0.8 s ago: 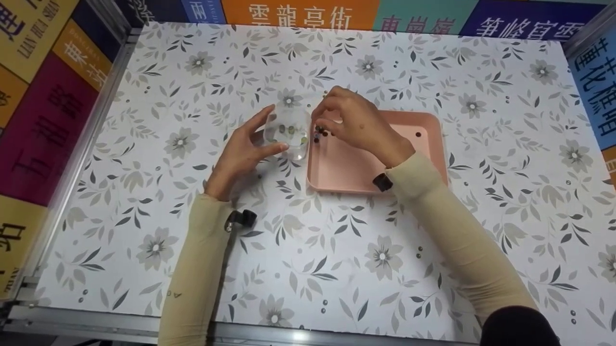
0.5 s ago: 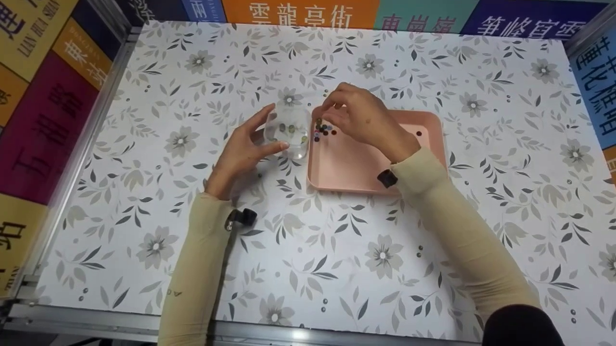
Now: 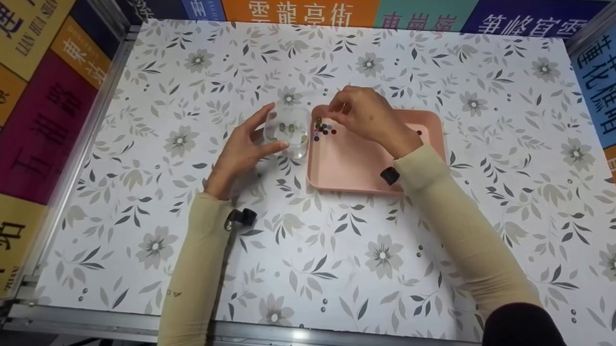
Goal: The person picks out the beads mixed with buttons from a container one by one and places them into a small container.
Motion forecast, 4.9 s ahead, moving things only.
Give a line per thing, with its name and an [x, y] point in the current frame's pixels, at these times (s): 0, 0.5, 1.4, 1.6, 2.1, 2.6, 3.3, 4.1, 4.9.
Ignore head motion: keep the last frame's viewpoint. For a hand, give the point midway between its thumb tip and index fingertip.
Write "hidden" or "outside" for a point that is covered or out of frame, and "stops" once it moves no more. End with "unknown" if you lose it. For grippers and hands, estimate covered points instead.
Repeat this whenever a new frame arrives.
small green bead: [319, 121] [319, 121] hidden hidden hidden hidden [336, 123] [329, 125] [321, 117]
right hand: [334, 112] [335, 112] [322, 117] [321, 119] [324, 119] [333, 120] [342, 124] [338, 120] [326, 113]

